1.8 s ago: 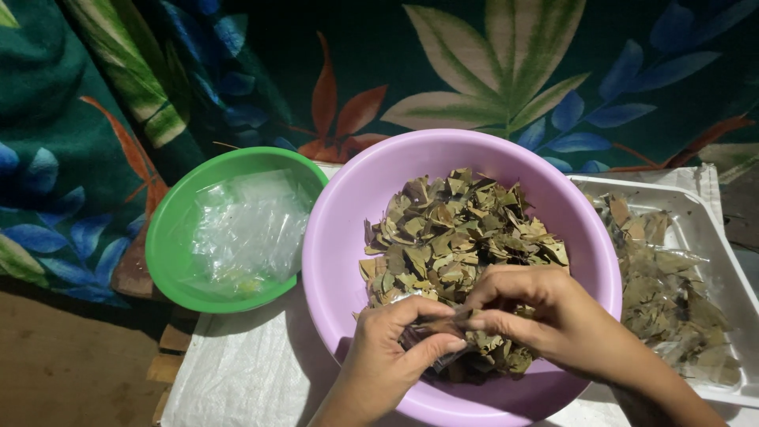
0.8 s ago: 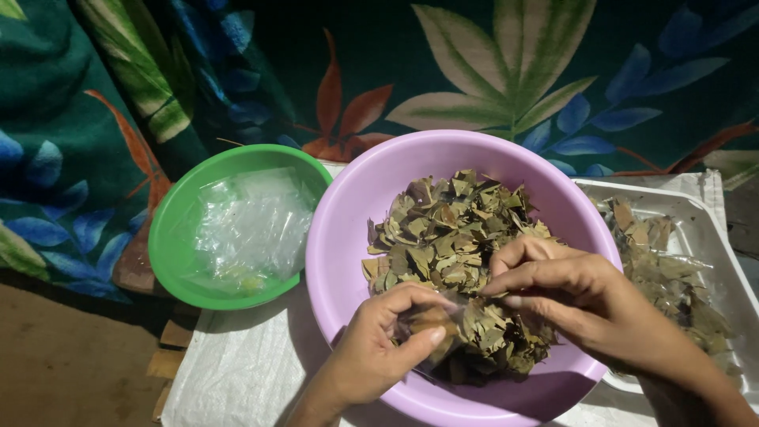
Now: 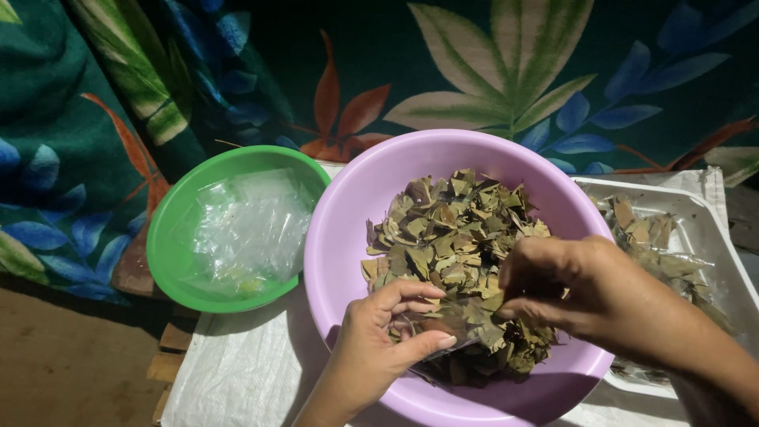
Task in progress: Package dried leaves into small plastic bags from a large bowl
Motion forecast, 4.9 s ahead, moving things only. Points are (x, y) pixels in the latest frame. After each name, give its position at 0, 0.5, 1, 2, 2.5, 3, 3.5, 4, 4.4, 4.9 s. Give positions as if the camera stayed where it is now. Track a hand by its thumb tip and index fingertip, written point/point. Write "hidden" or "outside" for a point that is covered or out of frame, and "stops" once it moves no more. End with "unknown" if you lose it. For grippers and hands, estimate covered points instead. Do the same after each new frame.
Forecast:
small clear plastic bag of leaves: (441, 326) (439, 323) (437, 326) (604, 311) (683, 377) (710, 358) (669, 368) hidden hidden hidden
left hand: (451, 338)/(444, 296) (456, 343)/(449, 303) (462, 344)/(451, 306) (439, 341)/(436, 316) (428, 338)/(420, 307) (424, 339)/(416, 308) (427, 339)/(420, 307) (429, 335)/(420, 313) (431, 340)/(420, 312) (421, 330)/(421, 316)
right hand: (503, 315)/(505, 303) (462, 316)/(472, 314) (460, 328)/(449, 336) (667, 317)/(640, 293) (749, 380)/(729, 371) outside (719, 383)/(703, 374) (631, 339)/(598, 304) (484, 346)/(458, 335) (488, 325)/(477, 331)

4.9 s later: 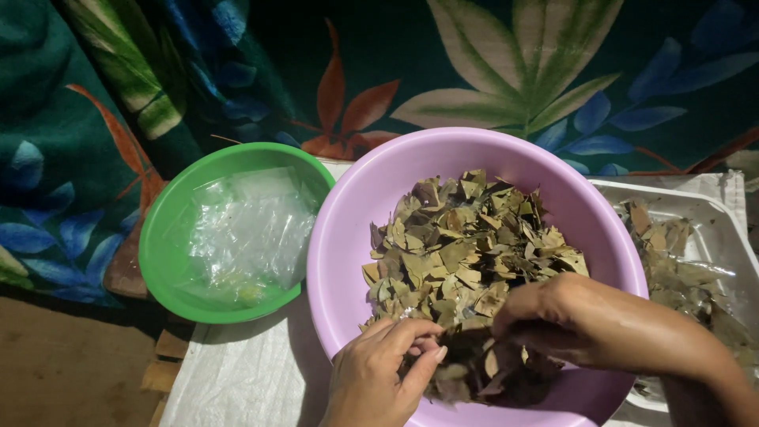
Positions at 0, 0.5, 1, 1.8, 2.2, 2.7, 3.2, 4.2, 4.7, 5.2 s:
small clear plastic bag: hidden hidden (445, 347) (443, 344) (453, 359) (464, 341) (469, 337) (469, 339) (461, 337) (470, 317)
left hand: (438, 347)/(439, 332) (437, 344)/(440, 330) (454, 357)/(430, 290) (443, 348)/(442, 351) (450, 357)/(452, 363) (470, 340)/(468, 337) (474, 331)/(476, 332) (466, 334)/(466, 336) (470, 337)/(465, 339) (486, 353)/(475, 328)
right hand: (511, 344)/(498, 349) (441, 297)/(432, 288) (482, 353)/(478, 347) (524, 323)/(494, 302) (509, 307)/(498, 299) (488, 336)/(473, 332) (500, 323)/(481, 313) (534, 326)/(537, 316) (509, 335)/(506, 331) (514, 320)/(524, 312)

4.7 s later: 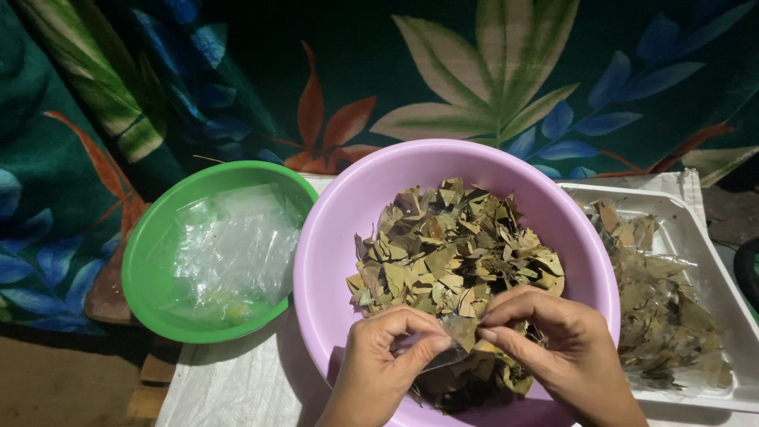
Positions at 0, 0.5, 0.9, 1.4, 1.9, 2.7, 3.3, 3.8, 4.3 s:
small clear plastic bag: (441, 340) (447, 319) (427, 313) (457, 334) (456, 338) (439, 341) (428, 328) (438, 332) (434, 336)
dried leaf piece: hidden hidden hidden hidden hidden hidden hidden (496, 318) (472, 308)
left hand: (449, 340)/(445, 342) (464, 353)/(453, 331) (442, 325)/(436, 320) (447, 334)/(447, 334) (446, 338)/(437, 339) (443, 339)/(439, 333) (424, 332)/(428, 328) (433, 336)/(438, 316) (437, 341)/(437, 311)
right hand: (486, 335)/(483, 331) (490, 320)/(497, 311) (466, 376)/(464, 371) (520, 322)/(523, 303) (506, 327)/(494, 325) (471, 334)/(456, 321) (492, 345)/(483, 336) (504, 312)/(485, 301) (479, 305)/(481, 305)

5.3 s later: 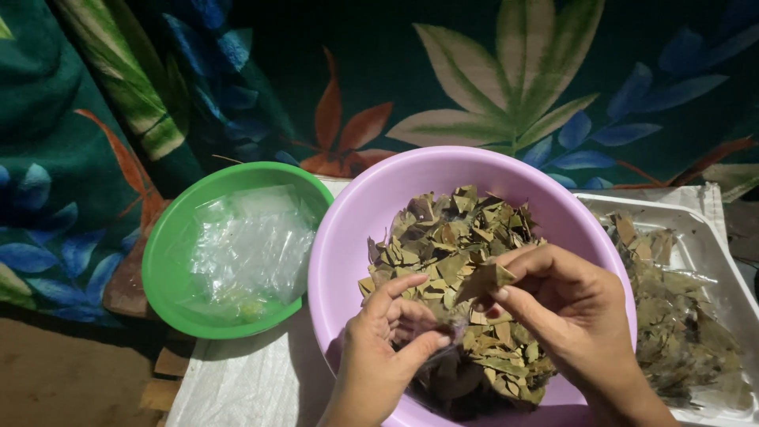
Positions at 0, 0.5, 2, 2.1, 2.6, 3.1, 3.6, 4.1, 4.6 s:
small clear plastic bag: (441, 329) (448, 336) (449, 338) (450, 339) (449, 344) (451, 334) (439, 328) stops
dried leaf piece: (484, 282) (467, 309) (472, 324) (471, 320) (463, 327) hidden hidden hidden hidden
left hand: (445, 338)/(428, 277) (452, 345)/(434, 279) (453, 342)/(434, 279) (452, 342)/(435, 281) (456, 347)/(438, 282) (459, 350)/(440, 284) (436, 330)/(435, 324) stops
right hand: (494, 294)/(500, 290) (482, 310)/(489, 315) (471, 336)/(471, 346) (480, 339)/(463, 314) (475, 324)/(474, 317) (472, 326)/(468, 322) (515, 351)/(501, 319) (511, 319)/(499, 313) (468, 333)/(453, 339)

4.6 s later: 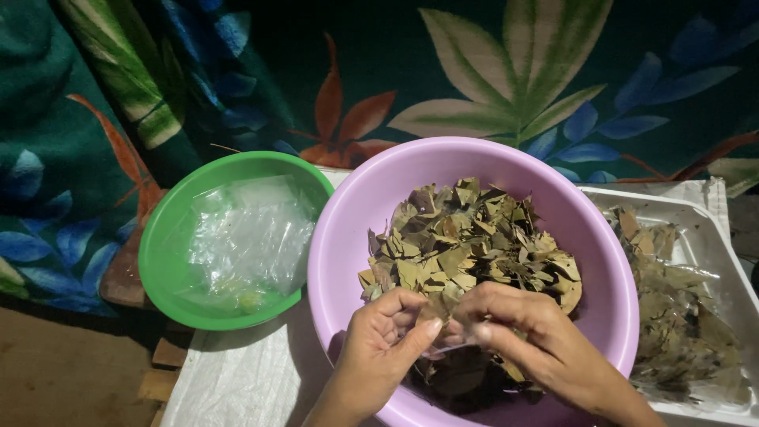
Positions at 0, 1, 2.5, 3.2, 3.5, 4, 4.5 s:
small clear plastic bag: (441, 326) (450, 328) (438, 327) (444, 320) (452, 319) (458, 323) (465, 324)
left hand: (441, 321)/(442, 318) (446, 324)/(443, 327) (445, 326)/(443, 314) (445, 331)/(436, 278) (442, 329)/(430, 272) (457, 333)/(440, 273) (453, 331)/(438, 275)
right hand: (473, 327)/(457, 333) (500, 313)/(484, 300) (489, 313)/(478, 300) (499, 307)/(499, 307) (497, 321)/(508, 332) (486, 335)/(495, 340) (510, 318)/(508, 312)

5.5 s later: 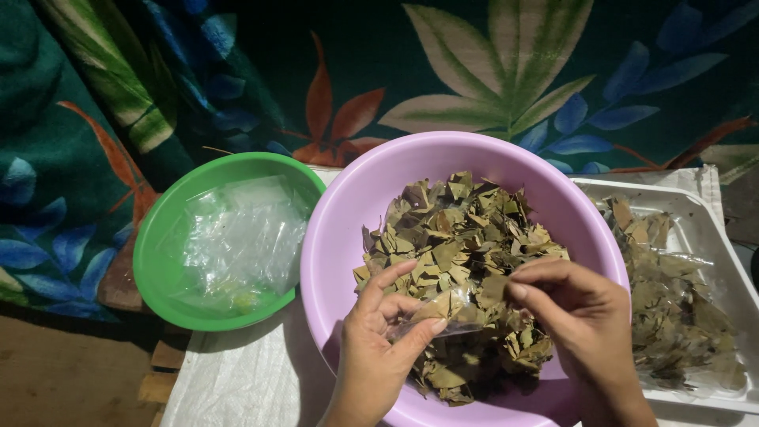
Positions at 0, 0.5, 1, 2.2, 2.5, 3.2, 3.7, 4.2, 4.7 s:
small clear plastic bag: (448, 316) (456, 318) (460, 318) (459, 320) (460, 327) (461, 325) (458, 328) stops
right hand: (513, 292)/(513, 278) (496, 311)/(497, 304) (505, 301)/(507, 294) (511, 299)/(506, 293) (516, 311)/(509, 301) (519, 319)/(518, 301) (504, 320)/(502, 315) (504, 323)/(502, 316) (478, 328)/(480, 321)

